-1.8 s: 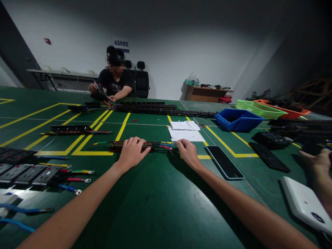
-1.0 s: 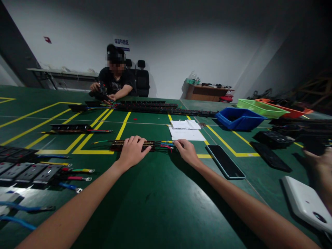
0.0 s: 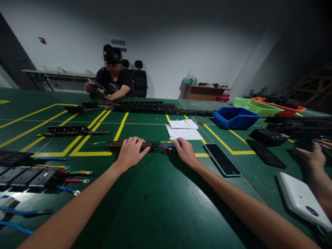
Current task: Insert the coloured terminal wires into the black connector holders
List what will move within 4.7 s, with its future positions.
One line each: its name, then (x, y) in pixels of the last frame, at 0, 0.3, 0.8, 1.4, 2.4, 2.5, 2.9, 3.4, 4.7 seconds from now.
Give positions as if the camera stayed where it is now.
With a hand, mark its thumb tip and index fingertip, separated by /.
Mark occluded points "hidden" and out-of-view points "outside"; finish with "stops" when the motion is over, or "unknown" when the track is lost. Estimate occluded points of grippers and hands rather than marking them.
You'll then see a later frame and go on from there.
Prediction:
right hand: (174, 140)/(174, 146) (174, 142)/(173, 148) (174, 141)/(173, 145) (170, 143)/(173, 153) (173, 147)/(171, 139) (172, 148)/(168, 138) (171, 146)/(169, 141) (170, 144)/(170, 143) (169, 143)/(170, 148)

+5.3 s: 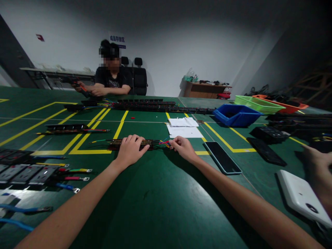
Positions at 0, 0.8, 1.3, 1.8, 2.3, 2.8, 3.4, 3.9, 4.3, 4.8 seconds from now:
right hand: (169, 141)/(172, 144) (173, 141)/(175, 149) (172, 141)/(172, 144) (176, 140)/(173, 145) (174, 140)/(172, 144) (173, 140)/(171, 140) (174, 140)/(172, 143) (175, 139)/(172, 139) stops

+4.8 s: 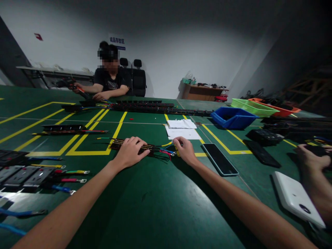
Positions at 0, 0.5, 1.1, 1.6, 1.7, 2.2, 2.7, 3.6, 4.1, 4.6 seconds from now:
right hand: (176, 139)/(173, 142) (177, 139)/(175, 142) (172, 144)/(168, 137) (174, 144)/(170, 141) (176, 143)/(172, 141) (172, 142)/(171, 147) (172, 142)/(172, 145) (172, 142)/(171, 144) (172, 146)/(170, 144) (171, 144)/(170, 144)

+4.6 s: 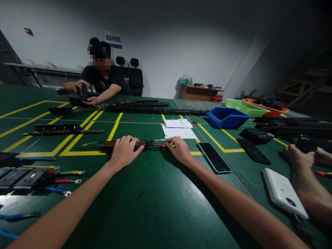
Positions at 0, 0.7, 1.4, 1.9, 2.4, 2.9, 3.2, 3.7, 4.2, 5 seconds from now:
dark red and black connector holder with coloured wires: (125, 146) (125, 146) (125, 146) (125, 146) (125, 145) (126, 146) (126, 146) (126, 147) (127, 147) (124, 153)
left hand: (143, 146)/(138, 143) (143, 146)/(138, 143) (143, 146)/(139, 143) (143, 146)/(138, 143) (143, 146)/(139, 143) (143, 146)/(139, 143) (143, 146)/(139, 143) (144, 148)/(140, 144) (145, 149)/(141, 142) (146, 154)/(140, 147)

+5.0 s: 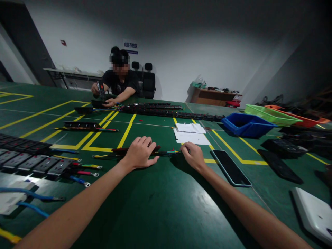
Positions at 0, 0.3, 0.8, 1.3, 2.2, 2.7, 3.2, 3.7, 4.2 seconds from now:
left hand: (158, 155)/(153, 147) (162, 157)/(155, 149) (162, 161)/(156, 148) (159, 156)/(155, 140) (161, 159)/(157, 143) (160, 157)/(155, 141) (160, 158)/(155, 143) (159, 155)/(154, 140) (159, 155)/(154, 140)
right hand: (182, 148)/(181, 152) (184, 146)/(182, 151) (176, 148)/(180, 155) (179, 146)/(181, 152) (176, 149)/(177, 152) (176, 147)/(178, 150) (176, 149)/(180, 155) stops

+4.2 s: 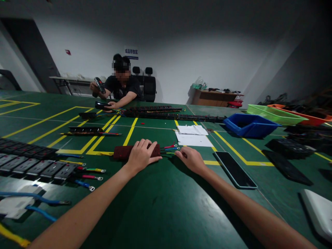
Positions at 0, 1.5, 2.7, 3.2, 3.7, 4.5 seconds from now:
left hand: (161, 158)/(156, 142) (163, 160)/(158, 145) (164, 164)/(160, 148) (162, 159)/(157, 144) stops

